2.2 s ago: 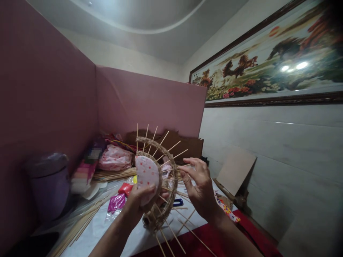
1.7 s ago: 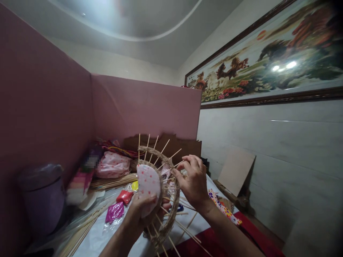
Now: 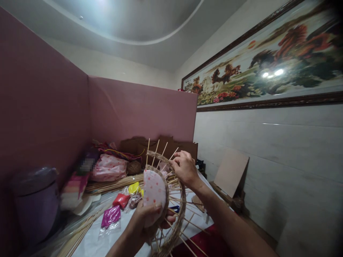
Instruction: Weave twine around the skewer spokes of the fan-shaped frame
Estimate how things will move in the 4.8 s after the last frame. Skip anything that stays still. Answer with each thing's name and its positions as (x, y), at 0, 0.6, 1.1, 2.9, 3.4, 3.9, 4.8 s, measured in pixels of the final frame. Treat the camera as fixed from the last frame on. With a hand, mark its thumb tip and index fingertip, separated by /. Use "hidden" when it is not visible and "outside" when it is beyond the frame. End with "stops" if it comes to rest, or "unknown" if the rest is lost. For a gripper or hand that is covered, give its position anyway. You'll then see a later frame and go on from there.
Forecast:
fan-shaped skewer and twine frame with polka-dot center: (165, 197) (165, 197) (165, 197) (152, 206) (156, 224) (156, 229) (160, 238)
left hand: (163, 205)/(170, 208) (163, 205)/(170, 208) (164, 205)/(171, 210) (146, 210)/(153, 219) (151, 218)/(150, 222) unknown
right hand: (171, 160)/(171, 166) (174, 162)/(174, 166) (173, 161)/(173, 166) (177, 184)/(174, 186) (176, 198)/(172, 203) (175, 200)/(171, 206) (173, 203)/(171, 211)

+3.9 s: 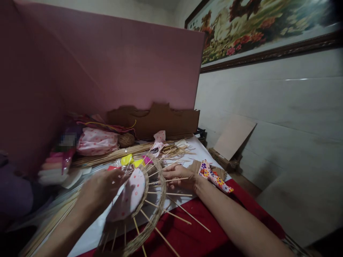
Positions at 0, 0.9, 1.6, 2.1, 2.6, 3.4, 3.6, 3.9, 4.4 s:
fan-shaped skewer and twine frame with polka-dot center: (140, 203) (144, 212) (143, 214) (144, 215) (143, 215) (143, 215) (142, 215) (142, 213) (140, 208)
right hand: (162, 175)/(159, 179) (160, 178)/(158, 184) (160, 177)/(160, 185) (160, 179)/(162, 187) (160, 179)/(160, 186) (160, 180)/(161, 185) (161, 179)/(159, 183) (181, 161)/(180, 165) (208, 179)/(210, 170)

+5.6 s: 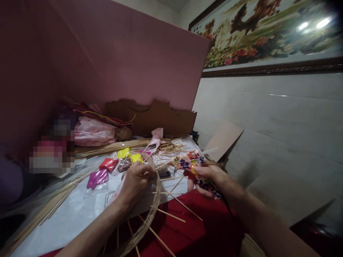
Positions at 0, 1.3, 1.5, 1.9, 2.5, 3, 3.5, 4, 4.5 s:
floral-patterned hot glue gun: (197, 171) (175, 166) (174, 166) (174, 165) (173, 166) (173, 165) (172, 166) stops
right hand: (194, 166)/(189, 176) (172, 165)/(176, 179) (172, 166)/(177, 181) (172, 165)/(177, 178) (172, 166)/(176, 178) (172, 165)/(175, 177) (170, 166)/(177, 181) (170, 165)/(174, 178) (169, 169)/(176, 187)

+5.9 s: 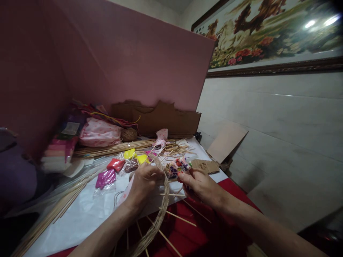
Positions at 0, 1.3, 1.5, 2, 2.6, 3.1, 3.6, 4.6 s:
floral-patterned hot glue gun: (180, 170) (211, 176) stops
left hand: (157, 173)/(162, 175) (159, 172)/(159, 172) (155, 169)/(157, 169) (155, 170)/(158, 171) (156, 170)/(160, 172) (156, 170)/(159, 170) (157, 170)/(160, 172) (156, 170)/(159, 167)
right hand: (178, 173)/(186, 188) (176, 173)/(175, 178) (166, 171)/(167, 174) stops

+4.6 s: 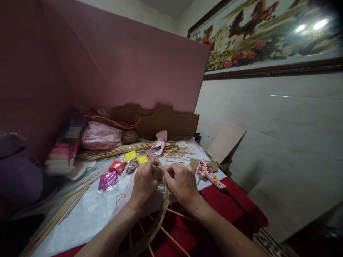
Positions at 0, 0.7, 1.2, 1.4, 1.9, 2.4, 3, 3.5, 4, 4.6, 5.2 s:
left hand: (157, 171)/(160, 167) (157, 172)/(162, 175) (157, 172)/(164, 177) (156, 173)/(164, 178) (158, 172)/(162, 181) (158, 171)/(164, 175) (156, 173)/(163, 179) (156, 174)/(165, 176) (158, 172)/(166, 173) (159, 171)/(164, 170) (159, 171)/(164, 171)
right hand: (168, 171)/(167, 175) (168, 170)/(168, 174) (168, 170)/(168, 175) (168, 170)/(167, 175) (170, 169)/(169, 174) (170, 169)/(169, 175) (171, 171)/(171, 174) (167, 179)/(166, 176) stops

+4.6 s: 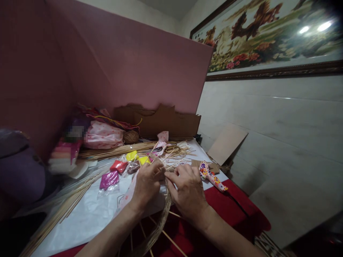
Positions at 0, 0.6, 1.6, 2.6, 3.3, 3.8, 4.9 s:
right hand: (167, 178)/(166, 178) (167, 179)/(166, 176) (172, 171)/(174, 176) (169, 169)/(170, 178) (167, 171)/(168, 179) (167, 171)/(168, 179) (170, 168)/(170, 177)

